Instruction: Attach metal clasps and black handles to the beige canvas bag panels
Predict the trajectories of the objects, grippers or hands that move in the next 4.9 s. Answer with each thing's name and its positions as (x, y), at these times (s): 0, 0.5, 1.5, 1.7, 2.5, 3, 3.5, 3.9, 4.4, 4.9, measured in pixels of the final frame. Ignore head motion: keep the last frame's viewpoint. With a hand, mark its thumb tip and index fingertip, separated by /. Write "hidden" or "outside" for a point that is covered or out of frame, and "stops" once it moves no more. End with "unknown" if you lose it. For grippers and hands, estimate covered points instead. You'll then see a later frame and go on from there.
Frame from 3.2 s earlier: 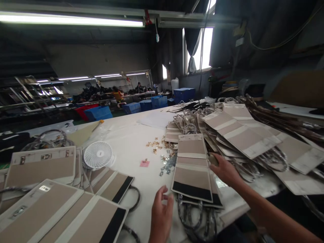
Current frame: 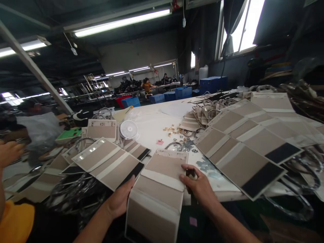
beige and burgundy bag panel with handles: (157, 199) (169, 228) (167, 217) (167, 216) (166, 215) (167, 219) stops
small metal hand tool: (192, 182) outside (199, 181) (198, 177) (202, 159) (191, 173) (192, 174) (194, 176) (196, 178) (196, 177)
left hand: (137, 178)/(148, 186) (173, 189)/(179, 186) (185, 186)/(188, 182) (185, 184)/(188, 179) (186, 185)/(186, 179) (186, 187)/(186, 180) (186, 186)/(186, 180) (186, 184)/(188, 183) (187, 183)/(189, 181) (185, 184)/(190, 181)
right hand: (180, 174)/(181, 167) outside/(185, 241) (194, 182)/(194, 181) (193, 180)/(194, 180) (200, 161)/(201, 162) (189, 177)/(187, 181) (191, 179)/(188, 183) (191, 178)/(194, 180) (192, 181)/(192, 185) (192, 181)/(193, 185)

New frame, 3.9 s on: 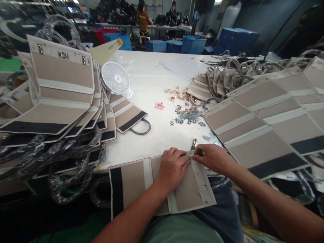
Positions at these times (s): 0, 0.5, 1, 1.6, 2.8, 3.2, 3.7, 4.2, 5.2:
small metal hand tool: (199, 153) (204, 157) (204, 155) (204, 159) (210, 150) (205, 151) (202, 146) (194, 146) (201, 148)
left hand: (190, 161)/(191, 159) (190, 159)/(193, 157) (188, 160)/(194, 157) (189, 160)/(194, 157) (191, 158)/(193, 156) (190, 157)/(190, 152) (189, 154)/(182, 156) unknown
right hand: (196, 155)/(198, 157) (199, 160)/(197, 162) (198, 159)/(197, 162) (198, 160)/(199, 163) (225, 129)/(224, 141) (201, 143)/(204, 156) (196, 135)/(200, 151) (184, 143)/(194, 156) (192, 149)/(195, 152)

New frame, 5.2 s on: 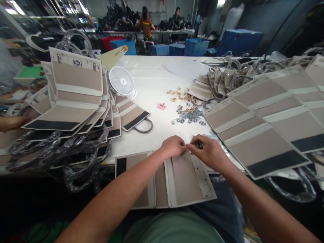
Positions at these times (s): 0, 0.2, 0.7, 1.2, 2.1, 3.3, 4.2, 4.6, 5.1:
beige and burgundy bag panel with handles: (164, 180) (164, 179) (161, 179) (158, 178) stops
small metal hand tool: (199, 144) (197, 147) (196, 147) (188, 128) (201, 149) (205, 161) (203, 164) (205, 169) (217, 163)
square metal backing plate: hidden hidden hidden hidden (193, 158) (195, 167) (195, 169) stops
left hand: (188, 150)/(184, 151) (188, 148)/(185, 148) (191, 202)/(200, 177) (193, 200)/(199, 174) (193, 199)/(198, 175) (195, 202)/(199, 178) (196, 201)/(198, 173) stops
right hand: (190, 146)/(193, 148) (192, 153)/(190, 146) (191, 153)/(190, 146) (182, 133)/(182, 130) (194, 157)/(192, 158) (197, 168)/(195, 169) (197, 166)/(196, 167) (199, 168)/(198, 169) (227, 143)/(227, 155)

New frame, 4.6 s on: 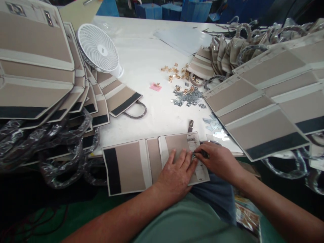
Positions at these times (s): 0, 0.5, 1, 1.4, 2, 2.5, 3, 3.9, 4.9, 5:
beige and burgundy bag panel with handles: (154, 163) (155, 164) (156, 164) (156, 165) (156, 163) (156, 167) hidden outside (243, 188) (232, 195)
small metal hand tool: (204, 154) (224, 150) (209, 154) (199, 154) (199, 155) (221, 157) outside hidden hidden hidden
square metal backing plate: (194, 156) (208, 164) stops
right hand: (198, 153)/(197, 154) (239, 128)/(236, 142) (221, 136)/(218, 150) (190, 141)/(195, 158) (212, 143)/(211, 159) (226, 139)/(224, 156) outside/(297, 150) outside/(311, 162) unknown

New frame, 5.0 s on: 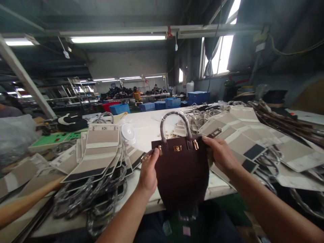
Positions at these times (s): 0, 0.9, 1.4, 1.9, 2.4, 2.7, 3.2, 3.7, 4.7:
beige and burgundy bag panel with handles: (182, 175) (186, 199) (188, 197) (188, 191) (187, 192) (188, 192) (193, 198) outside (205, 203)
small metal hand tool: hidden (197, 181) (180, 165) (179, 164) (178, 165) (181, 157) hidden hidden (181, 167)
left hand: (158, 149)/(162, 148) (175, 178)/(173, 181) (174, 177)/(174, 168) (176, 176)/(178, 171) (176, 175)/(177, 171) (175, 174)/(177, 168) (199, 193)/(184, 172) (169, 198)/(169, 163) (179, 203)/(182, 206)
right hand: (203, 138)/(204, 150) (188, 166)/(192, 179) (173, 148)/(176, 153) (171, 151)/(174, 155) (171, 153)/(174, 156) (176, 143)/(179, 149) (189, 201)/(186, 182) unknown

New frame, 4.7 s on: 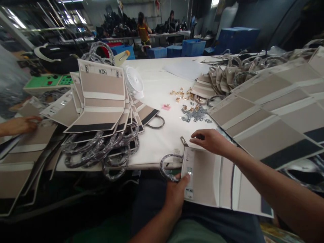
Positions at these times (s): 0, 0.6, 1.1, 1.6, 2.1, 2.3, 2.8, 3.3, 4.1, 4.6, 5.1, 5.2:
beige and burgundy bag panel with handles: (225, 182) (228, 178) (225, 178) (222, 181) (230, 183) (231, 184) (232, 185) (230, 184) (226, 179) (223, 181) (219, 182) (218, 181)
small metal hand tool: (199, 137) (205, 159) (188, 149) (195, 160) (196, 164) (211, 154) (198, 157) (196, 157) (213, 145) (223, 137) (224, 136) (222, 136)
left hand: (191, 175)/(191, 175) (192, 169)/(194, 170) (192, 169)/(193, 171) (191, 170)/(194, 171) (192, 171)/(193, 170) (192, 173)/(193, 171) (177, 178)/(169, 161) (188, 168)/(189, 153) (187, 163)/(188, 149) (186, 165)/(187, 149) (190, 168)/(186, 150) (190, 168)/(186, 149)
right hand: (191, 142)/(192, 142) (215, 142)/(218, 156) (176, 142)/(183, 157) (197, 146)/(203, 163) (199, 149)/(201, 165) (199, 152)/(200, 156) (196, 154)/(195, 156) (195, 154)/(193, 154) (194, 156)/(190, 154) (220, 139)/(216, 137) (219, 140)/(218, 141) (213, 140)/(212, 142)

